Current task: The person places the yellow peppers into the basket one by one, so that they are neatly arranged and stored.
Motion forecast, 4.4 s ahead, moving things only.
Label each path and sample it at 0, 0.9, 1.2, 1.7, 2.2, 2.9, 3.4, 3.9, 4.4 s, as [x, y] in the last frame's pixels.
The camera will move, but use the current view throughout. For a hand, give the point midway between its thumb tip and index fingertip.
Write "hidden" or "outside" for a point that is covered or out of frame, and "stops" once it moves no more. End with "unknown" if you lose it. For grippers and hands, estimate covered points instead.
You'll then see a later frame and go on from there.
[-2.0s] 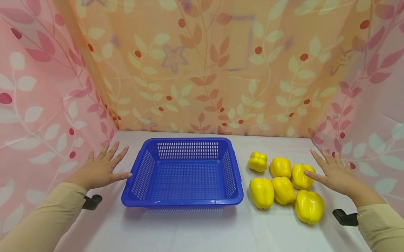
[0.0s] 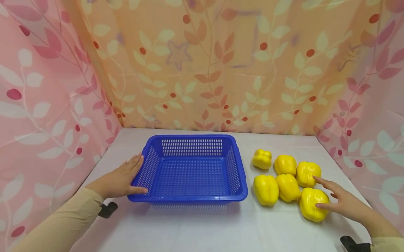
yellow bell pepper: [314, 204] [314, 206] [314, 204] [314, 203] [313, 202] [316, 194] [309, 178] [289, 161] [263, 149]
right hand: [316, 192] [316, 201] [316, 201] [315, 200] [315, 201] [320, 194] [311, 179] [292, 161] [264, 147]

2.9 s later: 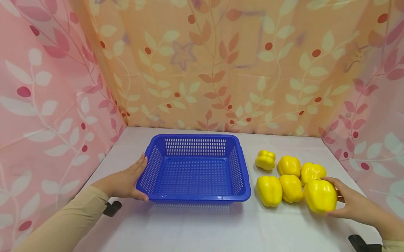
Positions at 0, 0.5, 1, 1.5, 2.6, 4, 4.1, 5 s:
yellow bell pepper: [320, 196] [313, 180] [293, 163] [266, 150] [195, 145] [174, 158] stops
right hand: [324, 196] [315, 181] [296, 163] [268, 148] [195, 146] [174, 158] stops

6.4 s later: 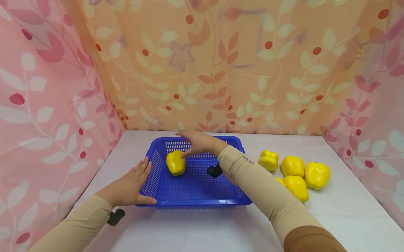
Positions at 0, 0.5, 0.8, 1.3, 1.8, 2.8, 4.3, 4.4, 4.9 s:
right hand: [177, 146] [192, 141] [205, 137] [225, 138] [253, 138] [304, 159] [320, 172] stops

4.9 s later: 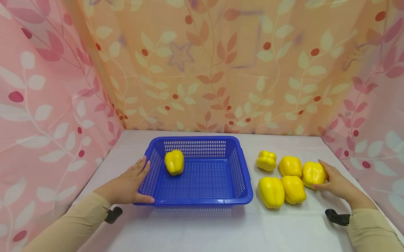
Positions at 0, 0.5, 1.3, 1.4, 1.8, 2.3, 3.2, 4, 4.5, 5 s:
yellow bell pepper: [314, 175] [314, 175] [316, 161] [314, 159] [303, 151] [289, 142] [259, 134] [223, 137] [206, 143] [198, 148]
right hand: [315, 174] [317, 174] [319, 160] [317, 157] [308, 149] [293, 140] [261, 131] [224, 135] [206, 142] [197, 146]

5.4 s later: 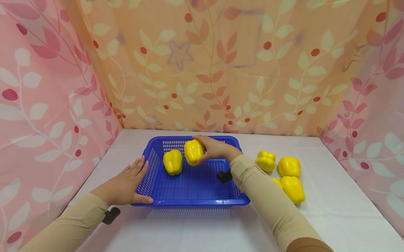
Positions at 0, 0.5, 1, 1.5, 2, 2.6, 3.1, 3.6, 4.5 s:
yellow bell pepper: [194, 152] [194, 158] [193, 162] stops
right hand: [193, 150] [193, 157] [193, 161] [193, 163] [193, 161] [194, 159] [194, 151] [205, 143] [241, 137]

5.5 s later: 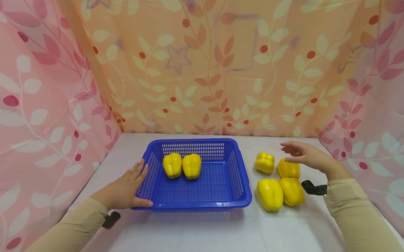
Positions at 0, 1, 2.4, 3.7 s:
yellow bell pepper: [288, 169] [288, 169] [290, 168] [283, 149]
right hand: [283, 153] [294, 164] [292, 169] [286, 149]

